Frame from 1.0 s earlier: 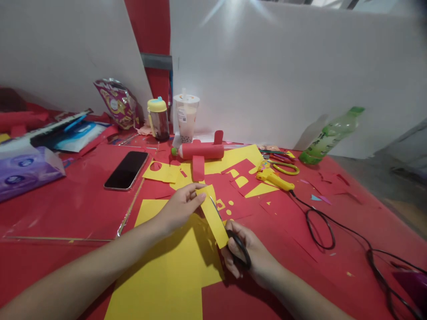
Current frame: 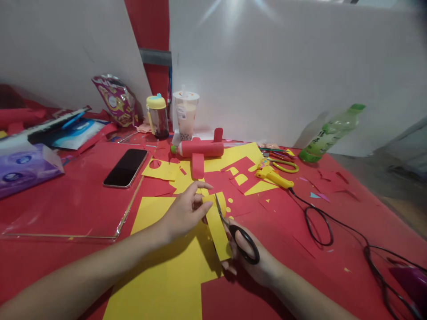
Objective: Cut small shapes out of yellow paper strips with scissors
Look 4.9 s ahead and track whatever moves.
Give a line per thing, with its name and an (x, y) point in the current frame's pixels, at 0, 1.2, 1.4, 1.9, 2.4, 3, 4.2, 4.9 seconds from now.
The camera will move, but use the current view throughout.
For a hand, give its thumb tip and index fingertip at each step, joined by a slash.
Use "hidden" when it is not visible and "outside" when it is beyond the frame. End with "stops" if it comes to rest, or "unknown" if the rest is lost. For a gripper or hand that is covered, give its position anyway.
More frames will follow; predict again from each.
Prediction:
black-handled scissors: (230, 232) (228, 230) (228, 230) (227, 231) (242, 226) (243, 196) stops
long yellow paper strip: (218, 229) (218, 230) (218, 229) (217, 227) (210, 214) (194, 197) (183, 192) (184, 192)
left hand: (212, 201)/(212, 192) (212, 200)/(212, 193) (211, 200)/(211, 193) (210, 199)/(210, 192) (202, 189)/(202, 183) (189, 181)/(188, 172) (181, 179)/(186, 164) (183, 176)/(191, 163)
right hand: (234, 232)/(220, 236) (230, 233)/(228, 239) (228, 233)/(230, 238) (227, 232)/(230, 238) (266, 233)/(236, 234) (246, 204)/(245, 200) (198, 221)/(195, 225) (200, 210)/(193, 215)

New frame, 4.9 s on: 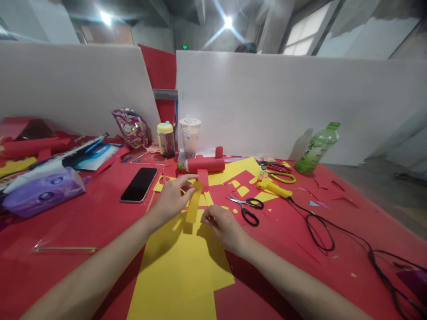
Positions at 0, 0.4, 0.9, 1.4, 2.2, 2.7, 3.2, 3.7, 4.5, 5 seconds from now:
long yellow paper strip: (193, 204) (201, 203) (205, 200) (205, 195) (206, 194) (207, 195) (207, 195) (206, 194) (206, 204) (205, 205)
left hand: (193, 189)/(198, 177) (197, 192)/(201, 181) (202, 197)/(206, 182) (205, 206)/(210, 206) (206, 207)/(211, 212) (204, 209)/(211, 214) (200, 207)/(211, 211) (202, 206)/(211, 211) (202, 200)/(209, 197) (200, 201)/(206, 195)
right hand: (208, 220)/(202, 225) (204, 217)/(201, 220) (208, 212)/(206, 214) (207, 214)/(205, 215) (207, 217)/(204, 220) (207, 219)/(202, 221) (208, 219)/(202, 222) (208, 218)/(203, 222) (211, 212)/(211, 215) (211, 211)/(210, 213)

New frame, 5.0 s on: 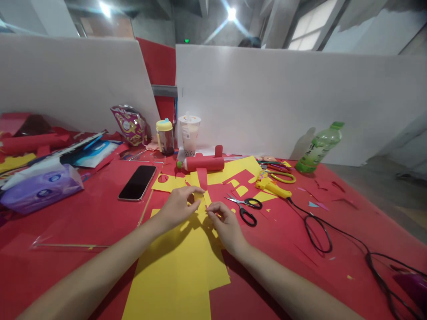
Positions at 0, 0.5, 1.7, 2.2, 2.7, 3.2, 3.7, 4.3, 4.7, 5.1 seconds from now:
black-handled scissors: (244, 205) (244, 205) (244, 205) (244, 205) (244, 205) (244, 205) (244, 205) (244, 207) (247, 205) (232, 218)
long yellow paper strip: (203, 204) (204, 204) (208, 190) (210, 191) (212, 190) (213, 192) (216, 191) (207, 183) (201, 177) (203, 176)
left hand: (198, 201)/(204, 195) (198, 205)/(208, 196) (204, 203)/(198, 189) (210, 210)/(204, 208) (206, 209)/(203, 205) (209, 208)/(205, 207) (210, 209)/(204, 209) (207, 201)/(201, 202) (202, 194)/(196, 195) (205, 192)/(199, 193)
right hand: (209, 211)/(208, 213) (209, 212)/(208, 211) (210, 208)/(214, 210) (210, 210)/(216, 211) (209, 209)/(212, 214) (210, 209)/(214, 215) (211, 208)/(213, 214) (253, 216)/(249, 212) (250, 211)/(255, 211) (228, 219)/(236, 217)

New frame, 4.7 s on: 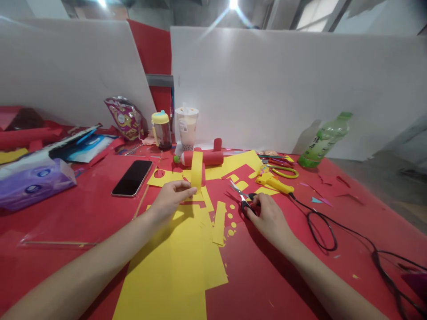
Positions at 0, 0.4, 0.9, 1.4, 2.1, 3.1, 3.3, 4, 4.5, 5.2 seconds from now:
black-handled scissors: (246, 201) (229, 214) (220, 204) (222, 206) (220, 208) (215, 217) (214, 217) (215, 221) (213, 219) (231, 202)
long yellow paper strip: (197, 172) (199, 170) (210, 162) (212, 174) (213, 176) (208, 183) (211, 183) (217, 195) (214, 204) hidden
small yellow paper piece: hidden hidden hidden hidden hidden hidden hidden hidden (195, 206) (214, 207)
left hand: (198, 189)/(192, 190) (200, 187)/(195, 188) (210, 182)/(205, 183) (211, 192)/(204, 185) (210, 194)/(204, 186) (199, 200)/(202, 186) (199, 202)/(201, 187) (200, 210)/(202, 195) (197, 209)/(199, 194) (214, 207)/(212, 197)
right hand: (249, 207)/(254, 207) (225, 215)/(233, 213) (222, 209)/(220, 208) (225, 215)/(223, 212) (224, 216)/(224, 215) (210, 232)/(222, 221) (213, 231)/(219, 222) (215, 235)/(219, 226) (211, 234)/(222, 224) (218, 211)/(230, 197)

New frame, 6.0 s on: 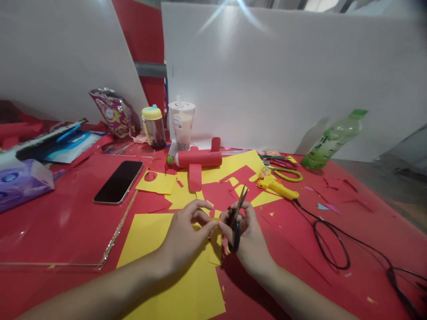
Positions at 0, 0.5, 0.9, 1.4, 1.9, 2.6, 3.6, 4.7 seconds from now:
black-handled scissors: (236, 220) (229, 230) (230, 222) (220, 231) stops
small yellow paper piece: (217, 218) (215, 225) (211, 215) (204, 204) (208, 207) (209, 209) (209, 211) (210, 215)
left hand: (217, 222)/(212, 213) (214, 226)/(215, 233) (209, 213)/(209, 222) (205, 201)/(201, 208) (209, 206)/(207, 214) (209, 208)/(207, 218) (210, 207)/(207, 220) (211, 210)/(208, 226)
right hand: (218, 221)/(233, 210) (216, 229)/(226, 218) (217, 225)/(226, 211) (216, 241)/(215, 229) (215, 241)/(213, 232) (216, 239)/(214, 232) (218, 242)/(214, 232) (220, 241)/(215, 235)

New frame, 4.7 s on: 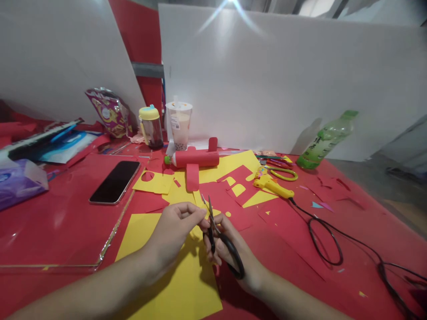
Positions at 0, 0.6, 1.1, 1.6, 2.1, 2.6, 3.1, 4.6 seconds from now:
left hand: (208, 209)/(205, 224) (208, 210)/(206, 227) (207, 209)/(205, 227) (208, 210)/(205, 226) (208, 211)/(205, 226) (208, 211)/(204, 226) (205, 213)/(201, 225) (200, 214)/(192, 222)
right hand: (216, 239)/(212, 233) (216, 241)/(212, 236) (217, 242)/(212, 235) (219, 243)/(211, 235) (220, 240)/(212, 235) (219, 239)/(210, 236) (218, 240)/(210, 235) (215, 249)/(207, 238)

